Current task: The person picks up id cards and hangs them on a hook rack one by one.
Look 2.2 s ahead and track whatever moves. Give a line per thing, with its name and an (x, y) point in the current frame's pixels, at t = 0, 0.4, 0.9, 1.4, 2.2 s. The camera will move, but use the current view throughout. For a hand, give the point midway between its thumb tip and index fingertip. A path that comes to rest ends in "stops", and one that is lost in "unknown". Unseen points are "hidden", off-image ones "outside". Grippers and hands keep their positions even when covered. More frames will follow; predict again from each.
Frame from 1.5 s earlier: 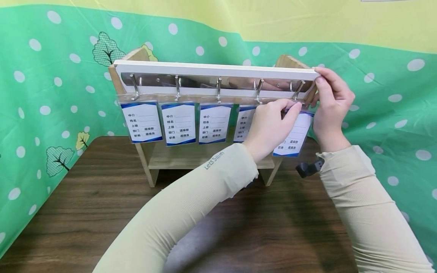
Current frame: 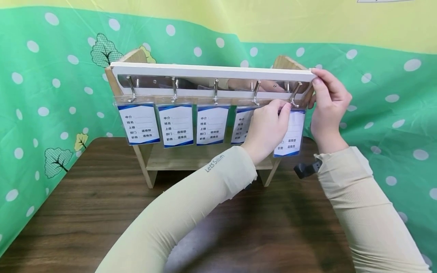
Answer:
blue and white ID card in clear sleeve: (291, 131) (290, 127) (289, 125) (285, 123) (285, 123)
left hand: (297, 106) (296, 105) (291, 124) (276, 147) unknown

